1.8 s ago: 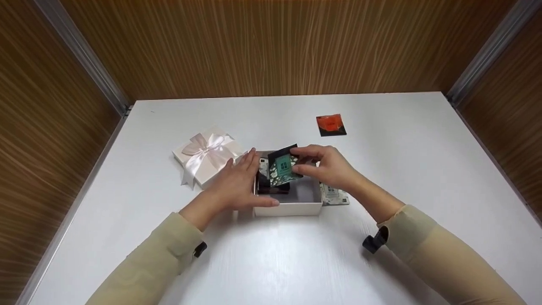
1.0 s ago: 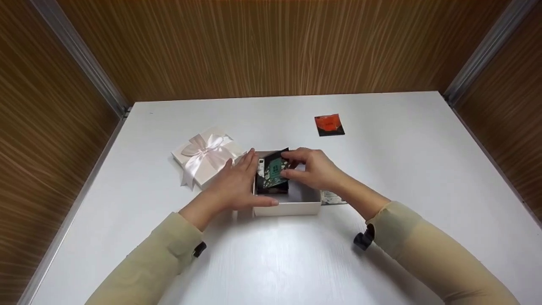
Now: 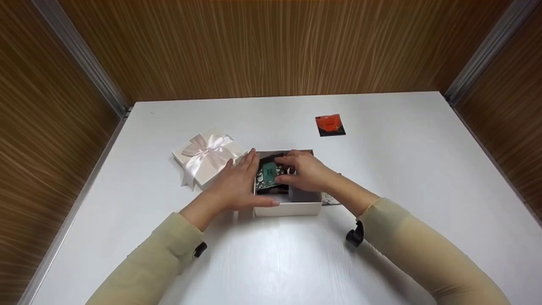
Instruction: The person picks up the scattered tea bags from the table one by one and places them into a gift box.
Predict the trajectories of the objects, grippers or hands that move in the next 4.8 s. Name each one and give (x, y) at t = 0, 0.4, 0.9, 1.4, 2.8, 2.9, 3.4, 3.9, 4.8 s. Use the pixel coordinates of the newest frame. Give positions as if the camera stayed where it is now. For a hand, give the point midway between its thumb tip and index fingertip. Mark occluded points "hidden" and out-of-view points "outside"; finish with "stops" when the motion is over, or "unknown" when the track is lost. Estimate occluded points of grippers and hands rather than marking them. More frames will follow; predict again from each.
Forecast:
white and black tea bag: (329, 200) (329, 200) (329, 200) (329, 200) (329, 200) (335, 187) (334, 187) (334, 186) (332, 183)
right hand: (280, 168) (281, 168) (285, 166) (307, 149) (339, 179) (339, 180) (340, 182) (339, 183) (341, 174)

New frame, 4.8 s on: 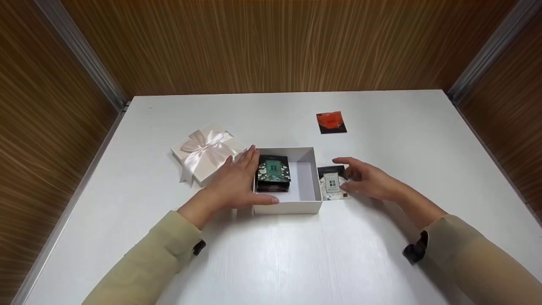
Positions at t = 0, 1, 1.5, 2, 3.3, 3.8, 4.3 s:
white and black tea bag: (333, 182) (330, 146) (297, 155) (282, 159) (271, 167) stops
right hand: (341, 172) (345, 142) (311, 151) (294, 155) (279, 164) (289, 153) (335, 114)

